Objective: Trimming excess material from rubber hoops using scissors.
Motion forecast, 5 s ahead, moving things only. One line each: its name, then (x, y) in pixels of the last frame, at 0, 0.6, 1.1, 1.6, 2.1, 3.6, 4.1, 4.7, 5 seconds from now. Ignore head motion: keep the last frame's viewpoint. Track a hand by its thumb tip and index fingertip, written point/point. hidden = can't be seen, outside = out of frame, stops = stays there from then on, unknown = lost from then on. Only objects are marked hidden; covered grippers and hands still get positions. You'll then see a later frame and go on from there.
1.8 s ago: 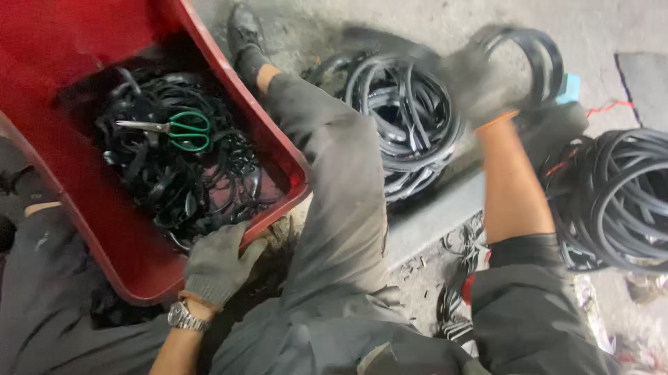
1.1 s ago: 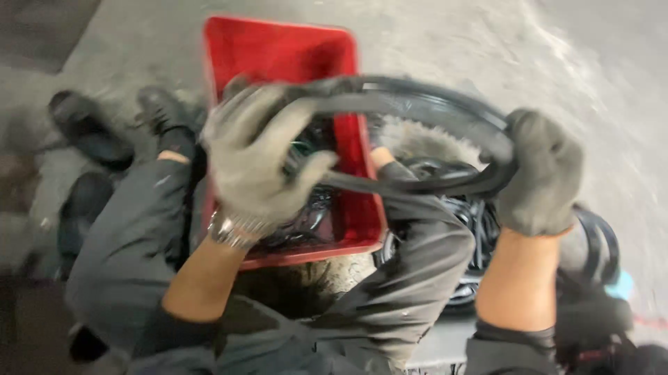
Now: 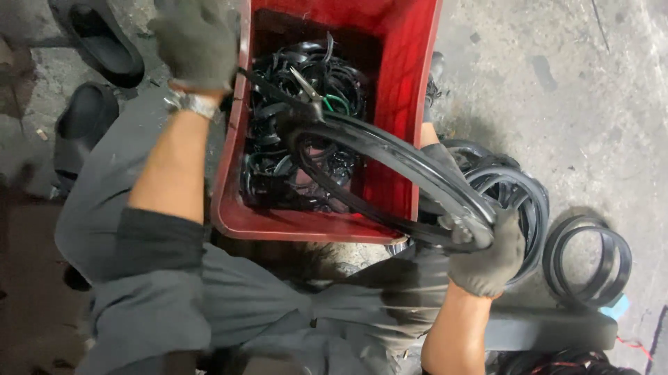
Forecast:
black rubber hoop: (386, 172) (390, 182) (341, 153) (338, 174) (370, 181) (398, 177) (385, 165) stops
left hand: outside/(206, 22) (347, 113)/(325, 114) (441, 152)/(403, 145) unknown
right hand: (510, 212)/(473, 208) (511, 218)/(472, 209) (409, 201)/(403, 182) (400, 218)/(380, 222) (402, 214)/(422, 211) (515, 238)/(470, 239) (485, 197)/(444, 178) (435, 210)/(448, 168) (462, 189)/(454, 168)

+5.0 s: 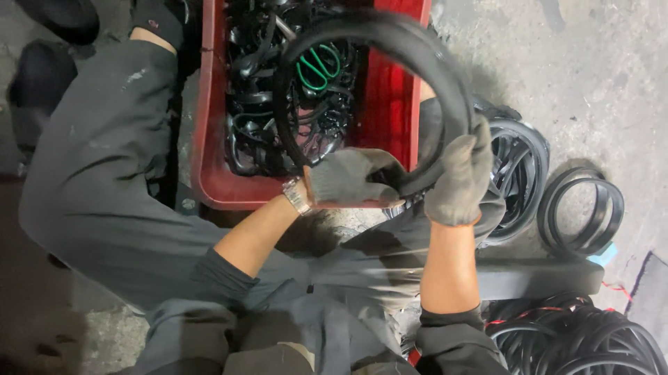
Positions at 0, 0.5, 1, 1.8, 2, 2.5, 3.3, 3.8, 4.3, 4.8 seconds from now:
black rubber hoop: (374, 106) (383, 97) (362, 106) (387, 93) (381, 84) (417, 87) (383, 88) (375, 115) (496, 138) (487, 130)
left hand: (397, 188)/(400, 168) (366, 103)/(387, 91) (412, 58)/(404, 72) (434, 107)/(431, 78) (408, 156)/(409, 134) (291, 277)/(285, 273) (387, 180)/(384, 177) (383, 137)/(378, 147) (289, 42)/(281, 39) (333, 98)/(328, 93)
right hand: (463, 135)/(452, 112) (511, 154)/(456, 151) (487, 169)/(449, 154) (469, 150)/(487, 110) (431, 108)/(441, 108) (563, 36)/(516, 45) (518, 24)/(481, 27) (392, 131)/(409, 127) (549, 273)/(574, 231) outside

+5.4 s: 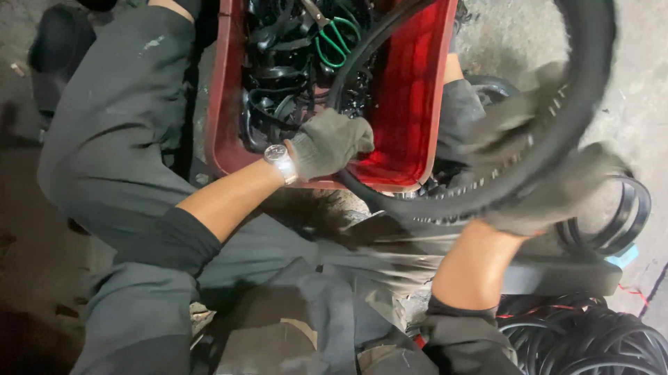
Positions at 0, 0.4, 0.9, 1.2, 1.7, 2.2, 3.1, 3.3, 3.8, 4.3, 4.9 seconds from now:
black rubber hoop: (470, 94) (383, 115) (531, 134) (562, 152) (507, 113) (399, 82) (338, 94) (333, 91) (348, 96) (334, 78) (339, 79)
left hand: (367, 147)/(361, 144) (349, 108)/(343, 104) (294, 14)/(288, 9) (314, 51)/(312, 48) (413, 197)/(388, 189) (321, 65)/(338, 108) (350, 130)/(356, 159) (347, 130)/(359, 152) (350, 65)/(368, 76) outside/(343, 23) (344, 9)/(367, 43)
right hand: (520, 140)/(498, 123) (423, 152)/(400, 146) outside/(612, 202) outside/(615, 195) (577, 136)/(519, 159) (515, 21)/(441, 66) (370, 86)/(379, 77) (349, 115)/(376, 78) (359, 101)/(391, 103) (330, 243)/(337, 235) (348, 127)/(374, 130)

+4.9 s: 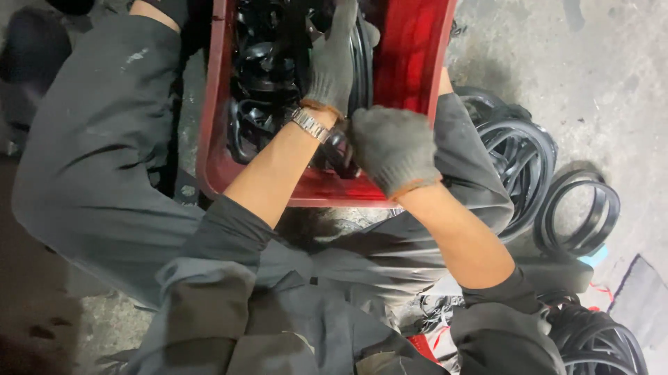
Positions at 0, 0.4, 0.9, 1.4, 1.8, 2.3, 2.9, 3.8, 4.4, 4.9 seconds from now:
black rubber hoop: (339, 78) (336, 67) (347, 66) (358, 54) (371, 57) (338, 47) (262, 39) (305, 53) (334, 71) (332, 65)
green-handled scissors: (333, 45) (333, 45) (333, 45) (333, 45) (333, 45) (333, 45) (301, 20) outside (437, 127) (367, 87)
left hand: (349, 3)/(369, 40) (355, 0)/(370, 33) (360, 22)/(371, 27) (373, 44)/(389, 30) (426, 64)/(419, 86) outside/(359, 18) outside/(276, 18) (283, 7)/(324, 40) (306, 30)/(374, 13) (321, 23)/(381, 31)
right hand: (347, 129)/(374, 133) (345, 174)/(352, 179) (347, 170)/(382, 162) (369, 133)/(389, 127) (382, 135)/(393, 136) (366, 152)/(365, 143) (333, 68)/(335, 66) (401, 64)/(401, 43) (378, 178)/(389, 162) (378, 181)/(399, 161)

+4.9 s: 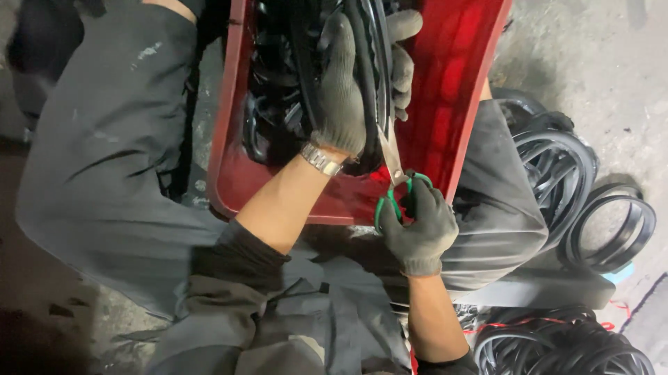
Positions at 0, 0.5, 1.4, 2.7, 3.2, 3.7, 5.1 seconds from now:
black rubber hoop: (347, 75) (334, 78) (335, 84) stops
green-handled scissors: (398, 179) (352, 138) (364, 147) (373, 172) (369, 163) (359, 156) (346, 152)
left hand: (336, 28)/(407, 36) (327, 23)/(376, 64) (338, 33)/(379, 66) (334, 51)/(379, 99) (332, 42)/(374, 76) (333, 44)/(380, 91) (341, 57)/(400, 61)
right hand: (388, 195)/(413, 176) (365, 183)/(394, 161) (375, 180)/(395, 166) (367, 197)/(388, 185) (366, 189)/(390, 177) (367, 180)/(390, 169) (363, 177)/(388, 166)

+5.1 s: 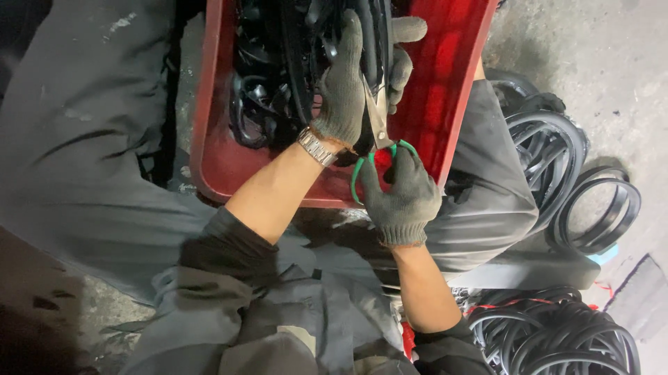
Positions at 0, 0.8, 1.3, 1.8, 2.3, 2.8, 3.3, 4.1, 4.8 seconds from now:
black rubber hoop: (339, 57) (342, 56) (345, 58) (346, 57) (352, 59) (356, 52) (352, 59) (352, 66) (357, 64)
green-handled scissors: (382, 142) (388, 132) (395, 125) (405, 124) (404, 158) (393, 151) (381, 136) (386, 144) (389, 129)
left hand: (348, 23)/(412, 30) (362, 31)/(424, 42) (374, 42)/(424, 46) (371, 38)/(422, 57) outside/(416, 29) outside/(421, 59) (363, 8)/(402, 53) (366, 1)/(399, 70) (371, 15)/(416, 39)
right hand: (365, 159)/(393, 147) (371, 149)/(396, 144) (376, 143)/(397, 145) (391, 145)/(412, 137) (387, 172)/(412, 159) (374, 165)/(399, 166) (363, 152)/(390, 148) (371, 159)/(396, 148) (370, 147)/(396, 143)

